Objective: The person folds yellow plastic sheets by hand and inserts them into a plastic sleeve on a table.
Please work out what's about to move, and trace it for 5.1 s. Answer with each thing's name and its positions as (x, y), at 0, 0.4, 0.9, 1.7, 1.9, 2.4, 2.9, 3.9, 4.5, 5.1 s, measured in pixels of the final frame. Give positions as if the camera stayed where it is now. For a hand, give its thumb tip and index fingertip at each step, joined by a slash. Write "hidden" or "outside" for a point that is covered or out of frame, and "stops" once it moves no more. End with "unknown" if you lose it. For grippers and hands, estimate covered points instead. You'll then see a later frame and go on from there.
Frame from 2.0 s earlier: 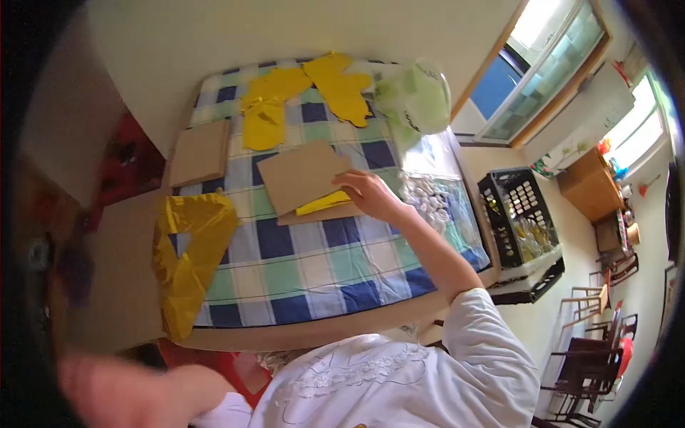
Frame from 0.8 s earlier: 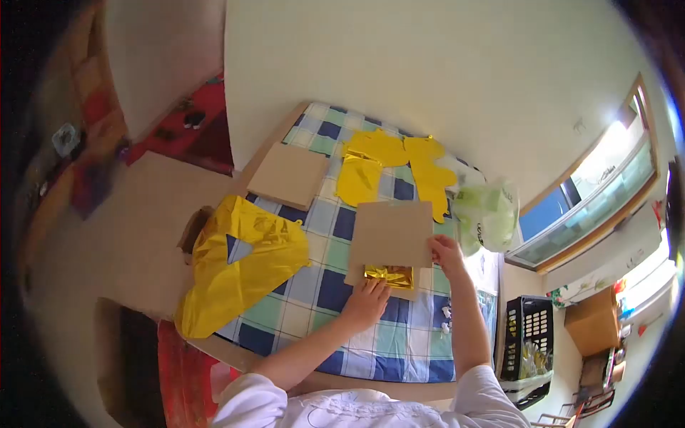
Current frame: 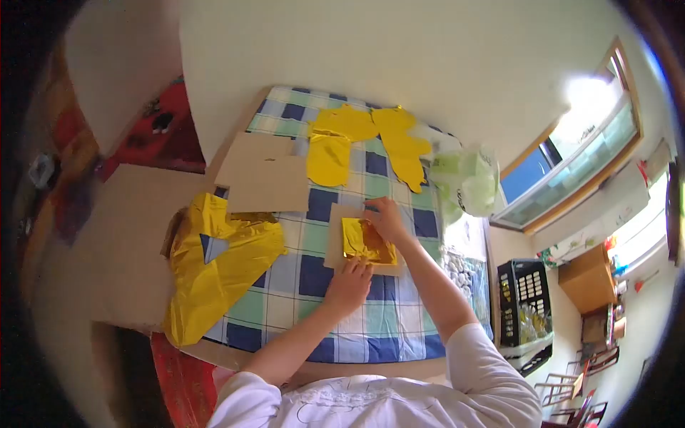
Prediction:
brown cardboard backing card: (364, 240) (364, 277) (366, 298) (372, 303) (367, 308) (362, 306) (366, 298) stops
folded gold foil sheet: (368, 241) (367, 276) (368, 294) (373, 299) (369, 305) (371, 303) stops
left hand: (369, 282)/(368, 268) (369, 311)/(371, 301) (337, 319)/(340, 300) (370, 308)/(370, 288) (376, 311)/(380, 287) (376, 309)/(380, 285) (375, 297)/(379, 277) (376, 309)/(384, 286) stops
right hand: (366, 212)/(366, 205) (371, 259)/(374, 245) (377, 274)/(378, 263) (394, 284)/(394, 270) (394, 290)/(394, 275) (401, 277)/(408, 275) (392, 295)/(391, 279) (490, 276)/(492, 279) (481, 280)/(483, 282) (480, 273)/(480, 271)

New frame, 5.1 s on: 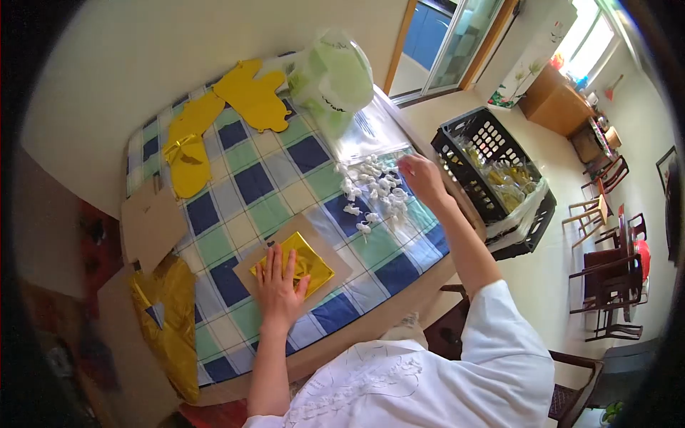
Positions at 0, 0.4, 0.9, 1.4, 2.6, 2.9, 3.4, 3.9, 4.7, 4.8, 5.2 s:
brown cardboard backing card: (292, 269) (292, 269) (292, 269) (292, 269) (322, 274) (352, 262) (333, 261) (309, 285) stops
folded gold foil sheet: (292, 267) (292, 267) (292, 267) (292, 267) (325, 278) (355, 264) (334, 263) (309, 284) stops
clear plastic sleeve with printed text: hidden (367, 132) (354, 136) (298, 118) (219, 190) (239, 237) (244, 244) (259, 244) (259, 235) stops
left hand: (306, 279)/(292, 251) (306, 279)/(291, 252) (306, 280)/(292, 253) (306, 278)/(290, 252) (221, 234)/(220, 213) (259, 267)/(261, 258) (269, 255)/(268, 254) (283, 254)/(278, 255) (272, 248)/(266, 227) stops
right hand: (400, 167)/(399, 164) (341, 178)/(343, 176) (351, 145)/(357, 137) (336, 130)/(332, 124) (338, 262)/(334, 237) (372, 248)/(368, 224) (350, 250)/(349, 226) (323, 271)/(328, 237) stops

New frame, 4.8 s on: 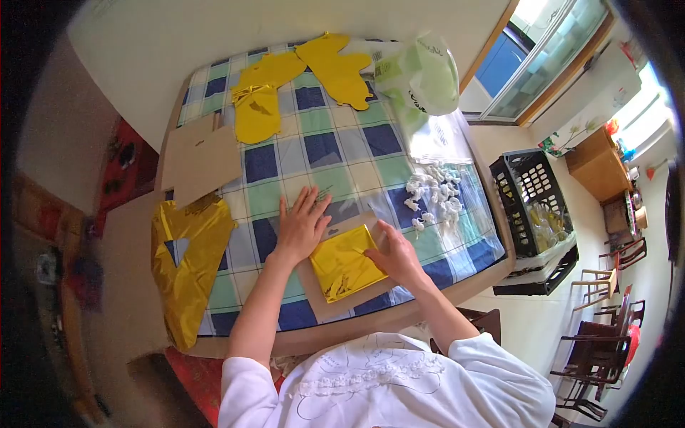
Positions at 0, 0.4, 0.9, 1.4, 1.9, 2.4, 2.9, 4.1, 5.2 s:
brown cardboard backing card: (347, 264) (346, 266) (343, 261) (341, 262) (337, 255) (333, 253) (328, 247) (333, 240) (334, 243)
folded gold foil sheet: (348, 263) (349, 264) (347, 258) (347, 260) (344, 254) (334, 243) (329, 239) (338, 236) (342, 240)
clear plastic sleeve with printed text: (323, 200) (322, 203) (314, 202) (308, 202) (314, 200) (311, 204) (315, 202) (317, 196) (315, 201)
left hand: (328, 218)/(327, 196) (325, 216)/(326, 196) (305, 219)/(305, 200) (341, 221)/(338, 215) (333, 222)/(335, 217) (301, 219)/(308, 205) (302, 217)/(308, 204) (303, 218)/(303, 201) (295, 261)/(294, 254)
right hand: (368, 255)/(381, 223) (369, 255)/(380, 223) (369, 249)/(381, 219) (365, 249)/(377, 222) (365, 241)/(375, 213) (347, 273)/(328, 245) (339, 284)/(323, 250) (359, 280)/(349, 247) (385, 248)/(385, 223)

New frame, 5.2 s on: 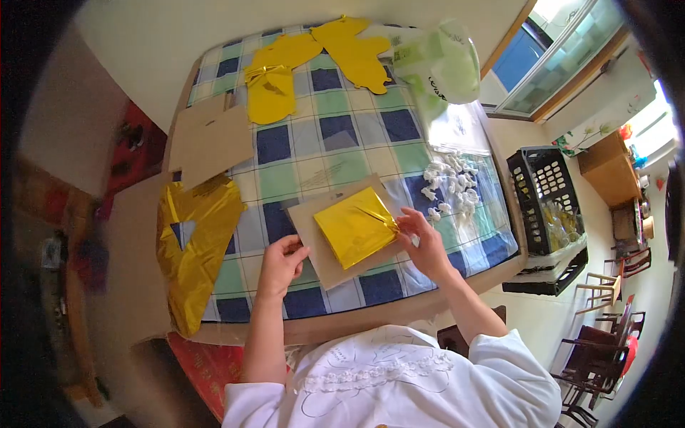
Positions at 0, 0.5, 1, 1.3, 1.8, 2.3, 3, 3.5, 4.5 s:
brown cardboard backing card: (348, 230) (346, 237) (340, 237) (335, 237) (334, 237) (337, 237) (336, 227) (339, 231) (335, 216)
folded gold foil sheet: (356, 227) (357, 246) (354, 260) (353, 256) (352, 250) (354, 245) (348, 225) (354, 228) (345, 212)
left hand: (306, 247)/(306, 240) (299, 250)/(298, 255) (298, 246)/(292, 241) (307, 229)/(309, 213) (306, 226)/(312, 212) (312, 220)/(315, 212) (316, 217)/(313, 212) (322, 217)/(320, 215) (286, 199)/(282, 184)
right hand: (400, 237)/(402, 212) (389, 214)/(390, 215) (371, 292)/(352, 270) (372, 285)/(353, 265) (369, 279)/(352, 261) (375, 274)/(357, 257) (371, 263)/(366, 251) (384, 260)/(380, 247) (378, 235)/(355, 220)

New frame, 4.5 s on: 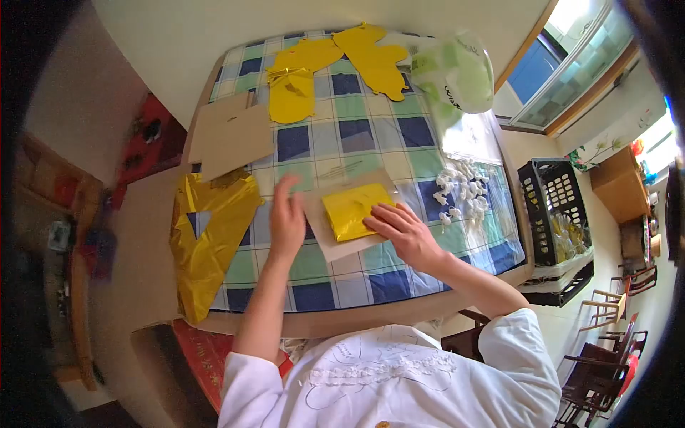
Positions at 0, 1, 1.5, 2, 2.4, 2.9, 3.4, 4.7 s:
brown cardboard backing card: (350, 214) (340, 207) (332, 210) (337, 212) (339, 212) (341, 206) (347, 203) (348, 205)
folded gold foil sheet: (360, 211) (344, 206) (337, 207) (343, 211) (345, 212) (344, 209) (351, 208) (352, 207)
clear plastic sleeve with printed text: (345, 186) (336, 197) (333, 201) (337, 206) (340, 208) (341, 206) (347, 204) (348, 206)
left hand: (304, 195)/(301, 180) (349, 220)/(356, 213) (355, 235)/(357, 225) (361, 242)/(365, 236) (370, 248)/(375, 244) (371, 246)/(378, 253) (359, 240)/(366, 220) (316, 215)/(315, 195)
right hand: (390, 234)/(369, 219) (374, 236)/(350, 215) (360, 241)/(343, 216) (377, 245)/(374, 230) (379, 245)/(381, 236) (377, 238)/(381, 234) (373, 273)/(363, 257) (373, 258)/(367, 230)

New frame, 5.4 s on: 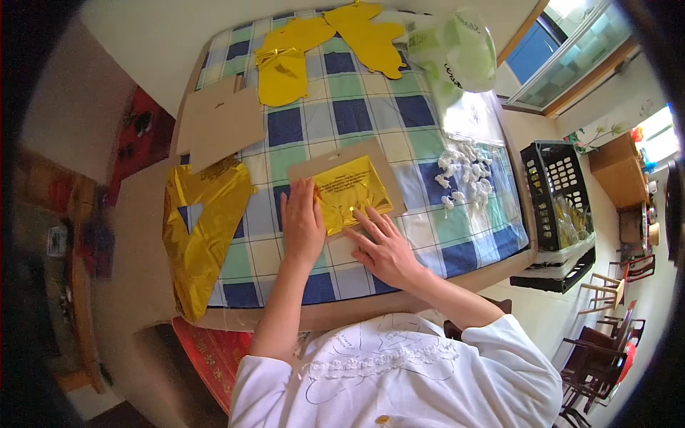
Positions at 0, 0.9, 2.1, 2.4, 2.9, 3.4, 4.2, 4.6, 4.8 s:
left hand: (316, 202)/(311, 180) (372, 220)/(370, 189) (367, 217)/(368, 190) (365, 217)/(367, 191) (366, 218)/(367, 190) (367, 218)/(368, 190) (363, 211)/(362, 186) stops
right hand: (358, 252)/(349, 231) (396, 237)/(397, 234) (445, 207)/(445, 198) (428, 258)/(429, 254) (421, 226)/(424, 220) (434, 233)/(431, 229) (374, 250)/(374, 222) (354, 244)/(354, 221) (363, 254)/(360, 228)

